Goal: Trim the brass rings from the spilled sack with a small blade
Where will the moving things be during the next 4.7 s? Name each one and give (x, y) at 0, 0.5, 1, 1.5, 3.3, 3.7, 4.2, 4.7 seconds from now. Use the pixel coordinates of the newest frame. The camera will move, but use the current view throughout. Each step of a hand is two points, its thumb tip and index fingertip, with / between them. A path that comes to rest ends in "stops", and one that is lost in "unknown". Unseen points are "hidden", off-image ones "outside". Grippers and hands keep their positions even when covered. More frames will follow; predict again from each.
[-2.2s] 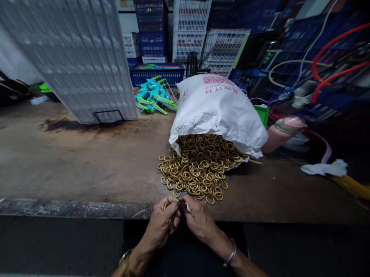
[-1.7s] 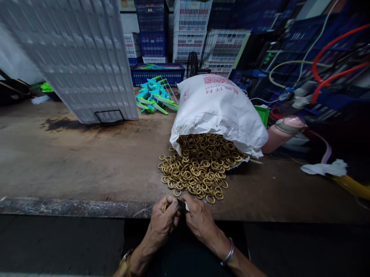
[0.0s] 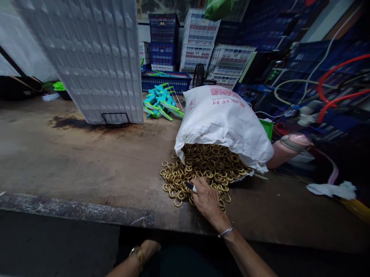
small blade with white-wrapped handle: (191, 187) (196, 186) (199, 192) (199, 193) (200, 193) (195, 203) (196, 197) (197, 194)
handful of brass rings: hidden hidden (189, 194) (191, 194) (183, 194) (181, 202) (183, 204) (185, 205)
right hand: (196, 189)/(191, 185) (200, 190)/(193, 184) (194, 191)/(190, 190) (191, 187)/(193, 197) (189, 189)/(189, 204) (186, 197)/(183, 204) (186, 195)/(185, 203) (189, 194)/(187, 202)

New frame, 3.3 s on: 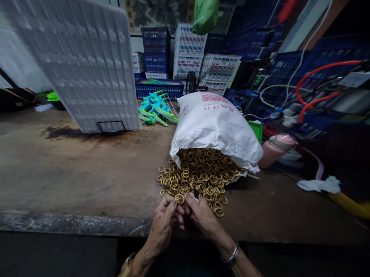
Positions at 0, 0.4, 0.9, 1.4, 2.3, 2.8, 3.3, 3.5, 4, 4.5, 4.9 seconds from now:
small blade with white-wrapped handle: (196, 197) (192, 207) (193, 202) (193, 198) (191, 199) (172, 187) (184, 184) (187, 190) (190, 192) (189, 195) (189, 199)
handful of brass rings: (179, 199) (178, 207) (180, 209) (182, 210) (185, 227) (162, 217) (164, 214) (167, 211) (176, 204) (177, 205) (174, 210)
left hand: (176, 200)/(176, 205) (177, 202)/(175, 207) (182, 206)/(179, 207) (180, 205)/(181, 212) (182, 216)/(181, 225) (163, 206)/(165, 208) (169, 200)/(168, 202) (173, 195)/(172, 193) (177, 197)/(177, 200) (179, 201)/(180, 213) (174, 202)/(177, 209)
right hand: (185, 194)/(187, 209) (182, 202)/(181, 209) (182, 200)/(182, 208) (185, 199)/(184, 207) (196, 204)/(189, 201) (177, 189)/(175, 187) (183, 186)/(180, 186) (181, 189)/(182, 195) (180, 192)/(181, 201) (179, 196)/(182, 203) (181, 198)/(181, 205)

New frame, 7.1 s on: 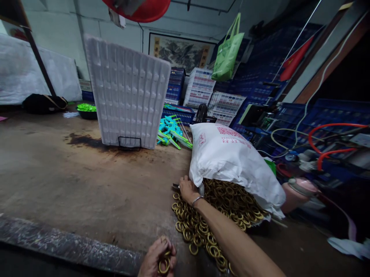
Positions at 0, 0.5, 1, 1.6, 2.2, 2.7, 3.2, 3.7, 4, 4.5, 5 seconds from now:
small blade with white-wrapped handle: (176, 186) (177, 189) (172, 187) (213, 230) (218, 242) (209, 255) (206, 253) (212, 249) (198, 249) (212, 239) (217, 236)
handful of brass rings: (164, 264) (165, 261) (168, 257) (198, 245) (207, 250) (205, 252) (202, 252) outside (181, 267) (189, 260) (199, 246)
left hand: (169, 238)/(169, 248) (171, 237)/(171, 246) (175, 236)/(171, 232) (201, 238)/(197, 242) (209, 245)/(207, 256) (210, 246)/(205, 257) (207, 246)/(201, 257) (199, 248)/(200, 262) (184, 242)/(186, 246) (195, 240)/(193, 244) (205, 240)/(202, 245)
right hand: (181, 186)/(182, 183) (179, 189)/(181, 187) (174, 189)/(175, 185) (201, 234)/(198, 235) (208, 236)/(209, 248) (215, 262)/(207, 259) (216, 263)/(205, 258) (216, 255)/(207, 250) (206, 255)/(196, 241) (207, 238)/(203, 241) (208, 234)/(208, 254)

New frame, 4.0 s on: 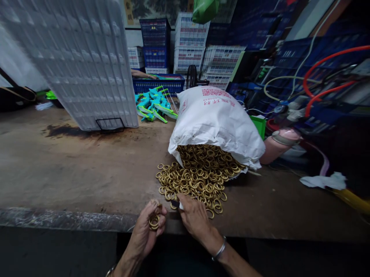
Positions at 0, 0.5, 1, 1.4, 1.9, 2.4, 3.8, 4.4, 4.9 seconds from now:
small blade with white-wrapped handle: (177, 205) (188, 196) (189, 193) (185, 198) (184, 204) (178, 205) (172, 209) (185, 202) (187, 197)
handful of brass rings: (154, 221) (163, 214) (172, 203) (171, 205) (171, 209) (170, 208) (150, 223) (164, 210) (165, 211)
left hand: (158, 203)/(160, 205) (168, 199)/(168, 203) (177, 198)/(175, 202) (175, 202)/(175, 209) (172, 202)/(173, 208) (172, 201)/(171, 208) (154, 207)/(155, 209) (175, 204)/(173, 208) (174, 204)/(174, 212)
right hand: (184, 208)/(176, 199) (183, 196)/(181, 198) (180, 193)/(182, 207) (176, 198)/(178, 204) (182, 204)/(178, 208) (186, 211)/(178, 208) (183, 215)/(175, 206) (176, 205)/(178, 210) (176, 200)/(177, 206)

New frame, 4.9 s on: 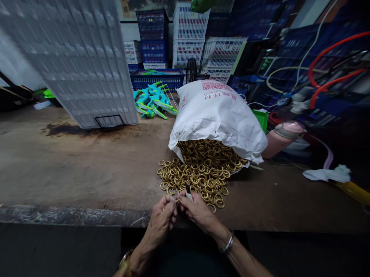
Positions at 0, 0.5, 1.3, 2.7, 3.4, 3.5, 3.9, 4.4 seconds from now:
small blade with white-wrapped handle: (188, 192) (187, 194) (178, 200) (188, 184) (189, 180) (189, 180) (184, 184) (181, 187)
handful of brass rings: (166, 206) (172, 205) (168, 212) (168, 188) (165, 185) (165, 185) (166, 187) (165, 193)
left hand: (175, 199)/(175, 207) (176, 200)/(175, 210) (169, 208)/(170, 217) (174, 182)/(176, 183) (172, 183)/(173, 180) (172, 182)/(174, 180) (172, 184)/(175, 184) (172, 190)/(175, 192)
right hand: (178, 195)/(178, 201) (178, 196)/(178, 202) (188, 205)/(180, 202) (178, 185)/(179, 188) (182, 177)/(181, 183) (182, 177)/(181, 183) (179, 183)/(178, 187) (179, 188)/(178, 192)

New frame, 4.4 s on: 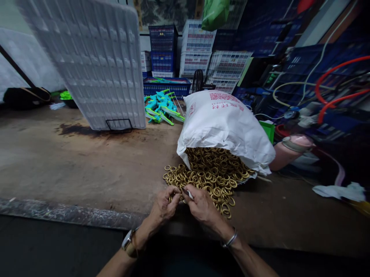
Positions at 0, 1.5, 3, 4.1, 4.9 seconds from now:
small blade with white-wrapped handle: (188, 193) (188, 195) (186, 196) (184, 202) (178, 206)
handful of brass rings: (172, 198) (168, 202) (169, 212) (168, 217) (168, 216)
left hand: (179, 196)/(182, 198) (180, 198)/(177, 201) (174, 197)/(175, 200) (173, 200)/(173, 202) (170, 197)/(170, 202)
right hand: (186, 195)/(185, 198) (188, 197)/(183, 199) (178, 194)/(179, 201) (173, 201)/(174, 203) (189, 209)/(180, 205)

